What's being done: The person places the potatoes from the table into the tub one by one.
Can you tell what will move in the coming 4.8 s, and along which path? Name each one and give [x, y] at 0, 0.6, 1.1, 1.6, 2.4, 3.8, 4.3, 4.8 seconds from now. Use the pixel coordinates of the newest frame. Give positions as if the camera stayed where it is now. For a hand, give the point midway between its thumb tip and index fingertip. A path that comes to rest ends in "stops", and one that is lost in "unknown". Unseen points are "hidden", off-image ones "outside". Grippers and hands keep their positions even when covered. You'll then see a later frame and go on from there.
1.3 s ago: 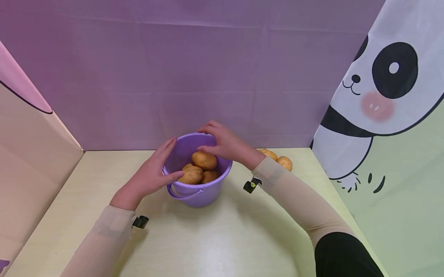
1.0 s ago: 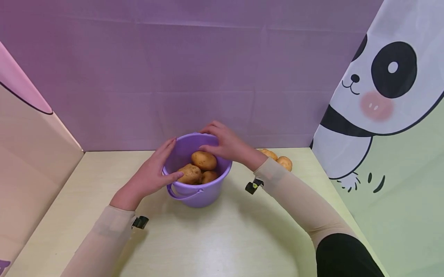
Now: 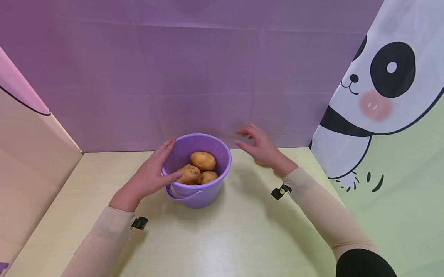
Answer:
right hand: [230, 139] [247, 144] [261, 147] [268, 151] [271, 156] [271, 159] stops

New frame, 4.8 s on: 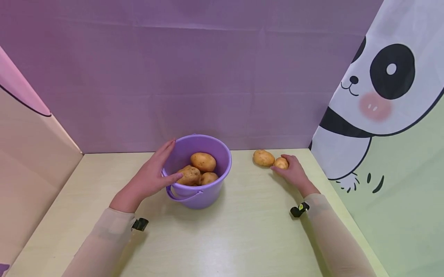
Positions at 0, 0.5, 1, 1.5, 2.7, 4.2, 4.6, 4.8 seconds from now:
yellow-brown potato: [282, 165] [283, 163] [282, 160] [278, 157] [266, 150] [248, 142] [241, 141] [238, 142]
right hand: [270, 161] [271, 159] [269, 156] [265, 154] [252, 149] [234, 140] [227, 141] [224, 142]

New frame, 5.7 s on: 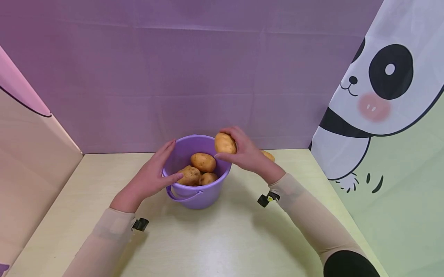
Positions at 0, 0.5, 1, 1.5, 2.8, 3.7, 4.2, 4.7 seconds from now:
yellow-brown potato: [225, 145] [220, 147] [218, 150] [217, 152] [200, 182] stops
right hand: [212, 145] [207, 147] [205, 150] [203, 153] [220, 143] [247, 146] [249, 152] [249, 155]

